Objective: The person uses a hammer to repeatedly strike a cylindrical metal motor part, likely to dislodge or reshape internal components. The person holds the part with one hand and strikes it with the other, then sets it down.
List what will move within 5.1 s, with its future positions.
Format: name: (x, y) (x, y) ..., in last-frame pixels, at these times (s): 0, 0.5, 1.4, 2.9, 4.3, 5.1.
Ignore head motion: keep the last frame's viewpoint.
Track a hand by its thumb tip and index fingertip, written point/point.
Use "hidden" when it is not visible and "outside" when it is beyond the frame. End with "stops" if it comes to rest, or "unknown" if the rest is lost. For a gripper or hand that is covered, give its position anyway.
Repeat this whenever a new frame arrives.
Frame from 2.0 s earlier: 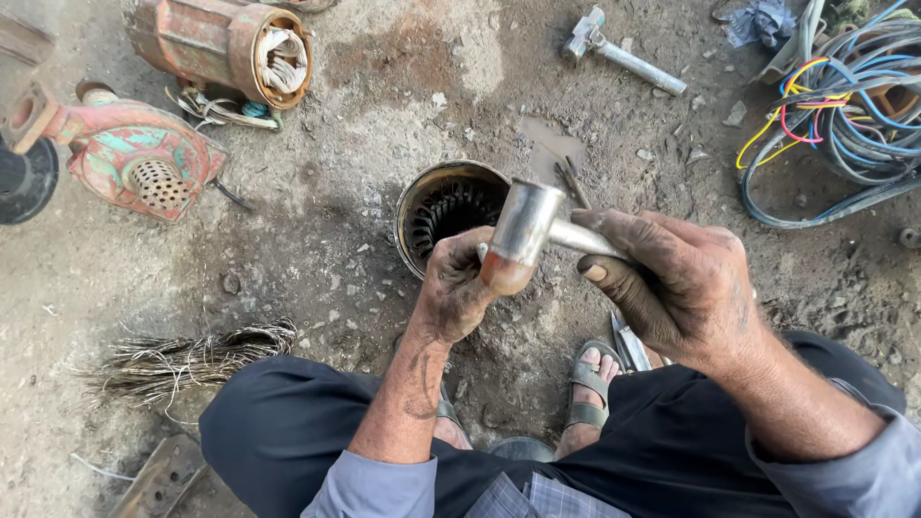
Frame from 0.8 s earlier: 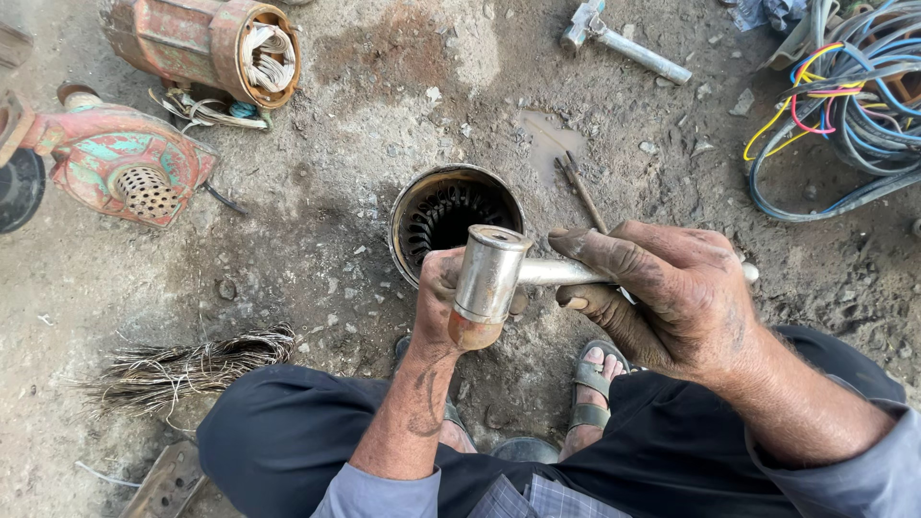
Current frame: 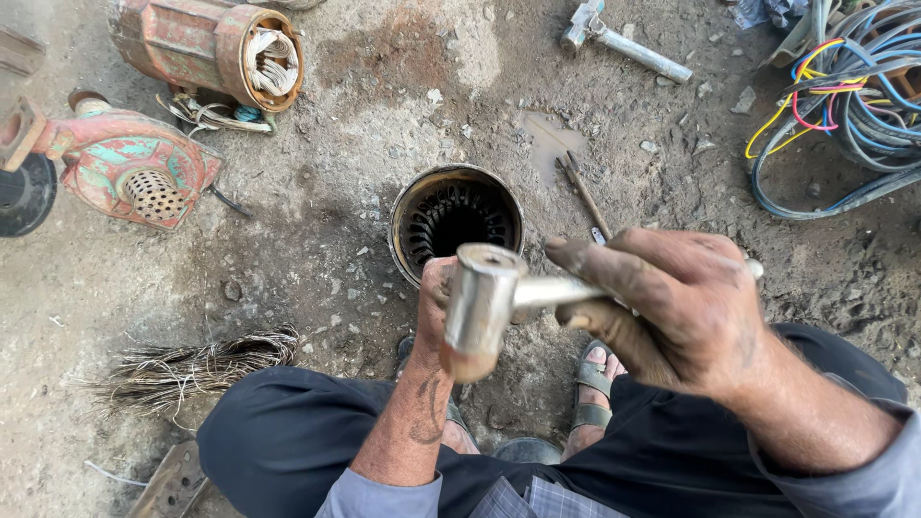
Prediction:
steel mallet with orange tip: (547, 291) (568, 318) (560, 293) (562, 276) (545, 247) (555, 267)
left hand: (504, 290)/(504, 286) (515, 305)/(513, 288) (490, 269)/(496, 278) (516, 274)/(534, 282) (492, 242)/(521, 241) (495, 302)/(529, 260)
right hand: (560, 323)/(565, 247) (576, 344)/(573, 265) (568, 330)/(557, 274) (590, 305)/(577, 248) (563, 277)/(560, 237) (564, 295)/(564, 236)

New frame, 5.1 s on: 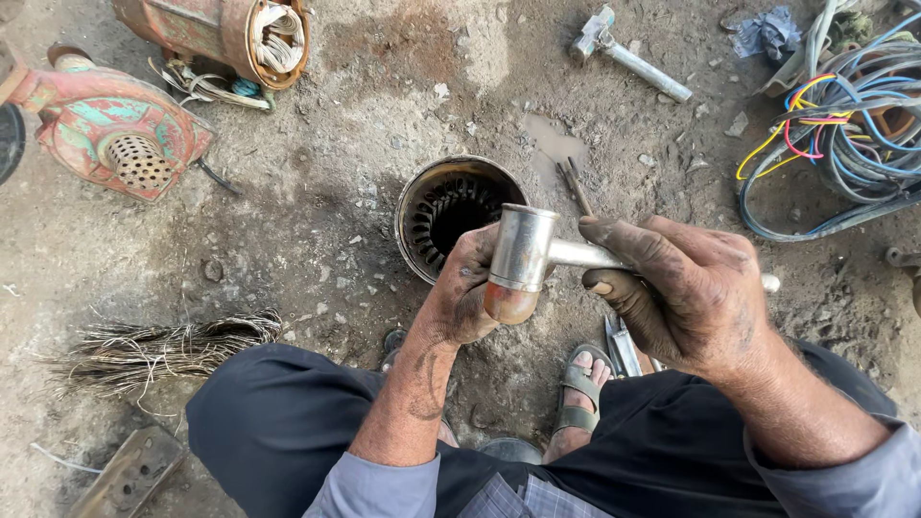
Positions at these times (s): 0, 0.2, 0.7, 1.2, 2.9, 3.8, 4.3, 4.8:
steel mallet with orange tip: (581, 255) (589, 254) (596, 256) (587, 258) (518, 142) (590, 88) (621, 77) (599, 68)
thin steel punch rod: hidden hidden hidden hidden (368, 432) (438, 368) (439, 362) (410, 276)
left hand: (515, 288)/(543, 251) (533, 287)/(550, 256) (550, 277)/(552, 258) (529, 274)/(538, 267) outside/(55, 324) (147, 229)/(309, 288) (131, 262)/(304, 308) (383, 250)/(420, 239)
right hand: (587, 283)/(594, 224) (593, 285)/(604, 222) (601, 286)/(611, 220) (596, 287)/(605, 221) (521, 147)/(524, 128) (587, 121)/(604, 104) (635, 98)/(652, 89) (591, 99)/(616, 92)

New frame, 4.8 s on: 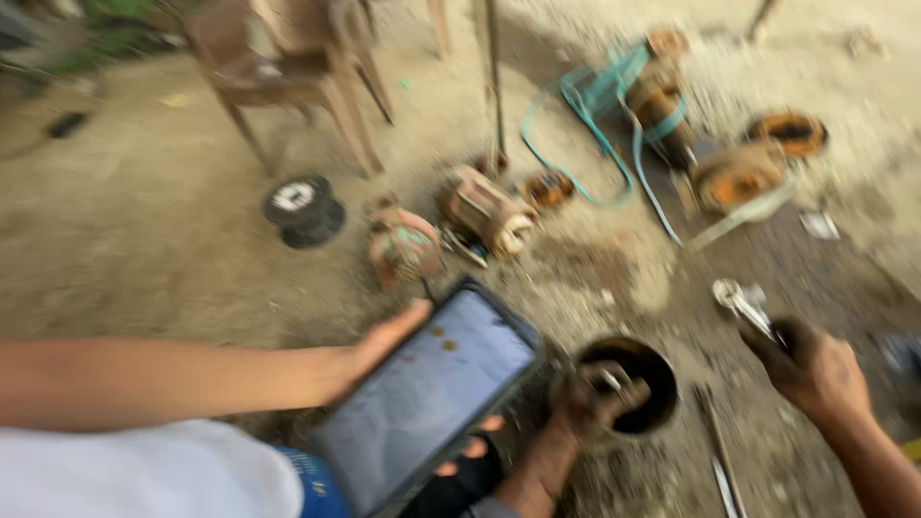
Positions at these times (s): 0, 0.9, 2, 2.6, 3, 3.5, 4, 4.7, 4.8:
steel mallet with orange tip: (757, 318) (739, 373) (753, 408) (739, 414) (736, 406) (759, 398) (761, 399) (733, 402) (757, 421)
thin steel punch rod: (610, 380) (652, 393) (654, 403) (658, 395) (660, 390) (663, 382) (666, 396) hidden hidden
left hand: (608, 353)/(620, 363) (688, 405)/(677, 419) (679, 425)/(677, 434) (682, 416)/(684, 428) (683, 434)/(681, 442) (698, 395)/(687, 416) (705, 419)/(702, 422) (706, 433)/(703, 432) (696, 431)/(694, 431)
right hand: (748, 335)/(768, 339) (741, 393)/(752, 370) (739, 415)/(747, 387) (726, 418)/(737, 399) (740, 426)/(754, 407) (761, 416)/(779, 402) (756, 418)/(777, 391) (727, 415)/(749, 395) (734, 421)/(753, 399)

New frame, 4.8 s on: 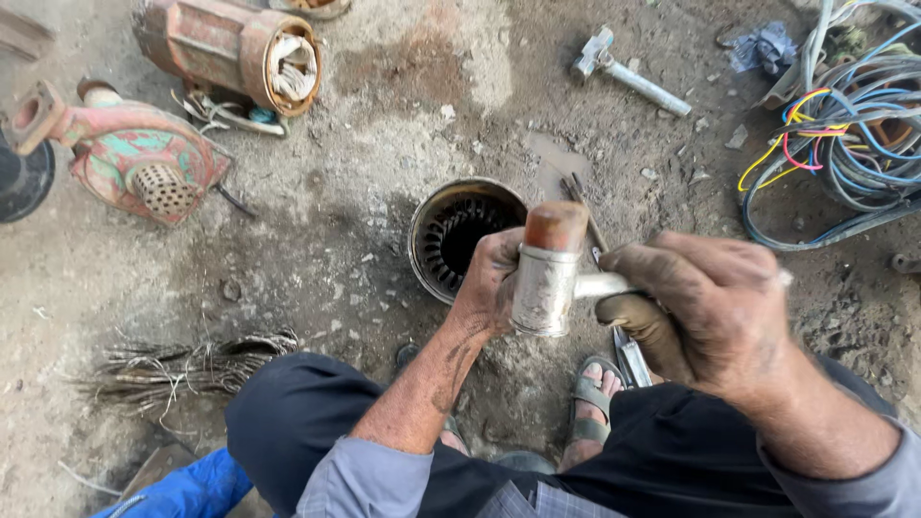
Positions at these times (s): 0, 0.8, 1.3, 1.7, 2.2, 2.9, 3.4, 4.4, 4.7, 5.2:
steel mallet with orange tip: (602, 283) (586, 228) (590, 232) (579, 235) (586, 217) (580, 227) (579, 231) (553, 235) (569, 214) (589, 208)
thin steel punch rod: hidden hidden hidden hidden (509, 233) hidden hidden hidden hidden (488, 218)
left hand: (554, 269)/(556, 259) (540, 242)/(555, 232) (548, 250)/(556, 237) (538, 244)/(546, 243) (527, 237)/(528, 249) (534, 253)/(544, 251) (541, 251)/(550, 240) (519, 222)/(529, 222) (537, 225)/(544, 232) (522, 219)/(538, 208)
right hand: (576, 295)/(594, 253) (591, 256)/(615, 225) (591, 264)/(615, 227) (580, 262)/(602, 227) (584, 240)/(606, 218) (582, 256)/(607, 217) (588, 267)/(614, 224) (553, 260)/(577, 242) (574, 238)/(596, 223) (591, 236)/(618, 215)

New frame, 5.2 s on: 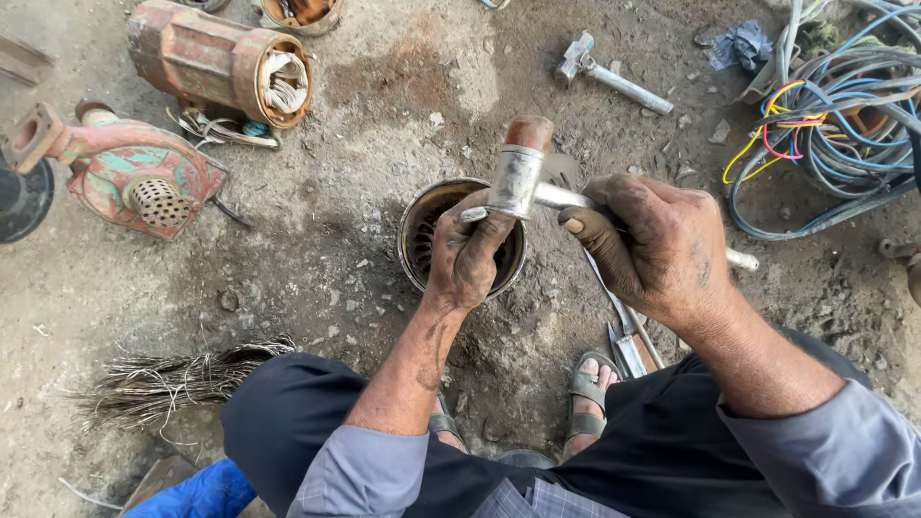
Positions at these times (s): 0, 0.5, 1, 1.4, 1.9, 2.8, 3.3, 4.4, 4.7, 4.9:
steel mallet with orange tip: (567, 199) (566, 205) (555, 221) (553, 221) (551, 224) (573, 181) (558, 190) (601, 214) (601, 218) (593, 215)
thin steel punch rod: (473, 214) (478, 219) hidden hidden hidden (447, 199) (466, 210) (470, 212) stops
left hand: (505, 214)/(522, 203) (513, 223)/(526, 216) (521, 227)/(532, 226) (488, 202)/(524, 210) (498, 215)/(510, 199) (485, 202)/(499, 220) (499, 209)/(514, 200) (501, 202)/(506, 222) (506, 204)/(518, 218) (508, 208)/(521, 212)
right hand: (570, 225)/(595, 204) (569, 235)/(595, 204) (558, 246)/(583, 215) (555, 239)/(572, 206) (542, 243)/(564, 213) (570, 205)/(591, 189) (556, 215)/(581, 193) (581, 239)/(616, 191) (582, 245)/(615, 194) (577, 246)/(609, 193)

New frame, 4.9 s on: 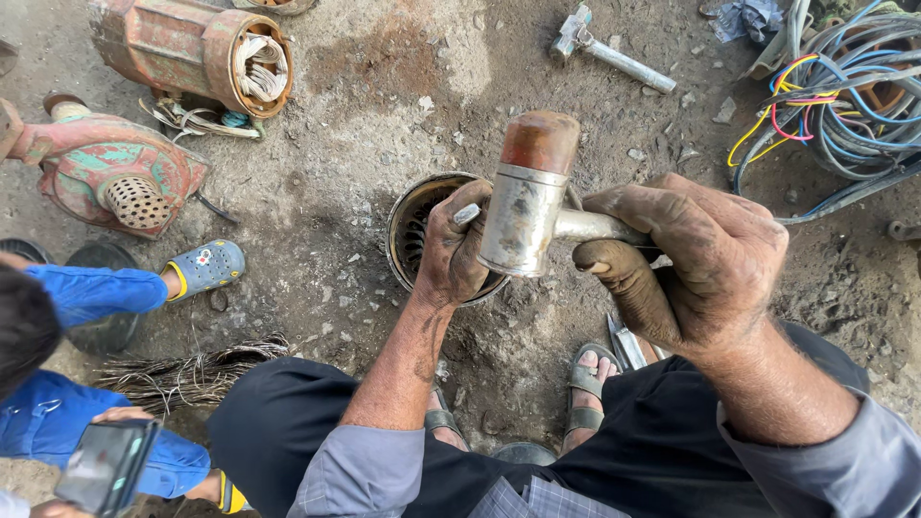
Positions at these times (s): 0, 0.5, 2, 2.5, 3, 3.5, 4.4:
steel mallet with orange tip: (590, 226) (543, 198) (564, 182) (554, 193) (579, 217) (560, 212) (550, 185)
thin steel punch rod: (466, 214) hidden (429, 196) (463, 214) (479, 215) (467, 221) (449, 230)
left hand: (500, 208)/(514, 210) (496, 212)/(506, 210) (459, 192)/(481, 209) (496, 207)/(514, 193) (503, 221)/(528, 189) (499, 224)/(512, 207) (476, 208)/(489, 222)
right hand: (572, 260)/(608, 200) (534, 225)/(566, 198) (558, 205)/(584, 185) (549, 219)/(578, 194) (571, 240)/(600, 199) (554, 236)/(580, 203) (546, 210)/(576, 182)

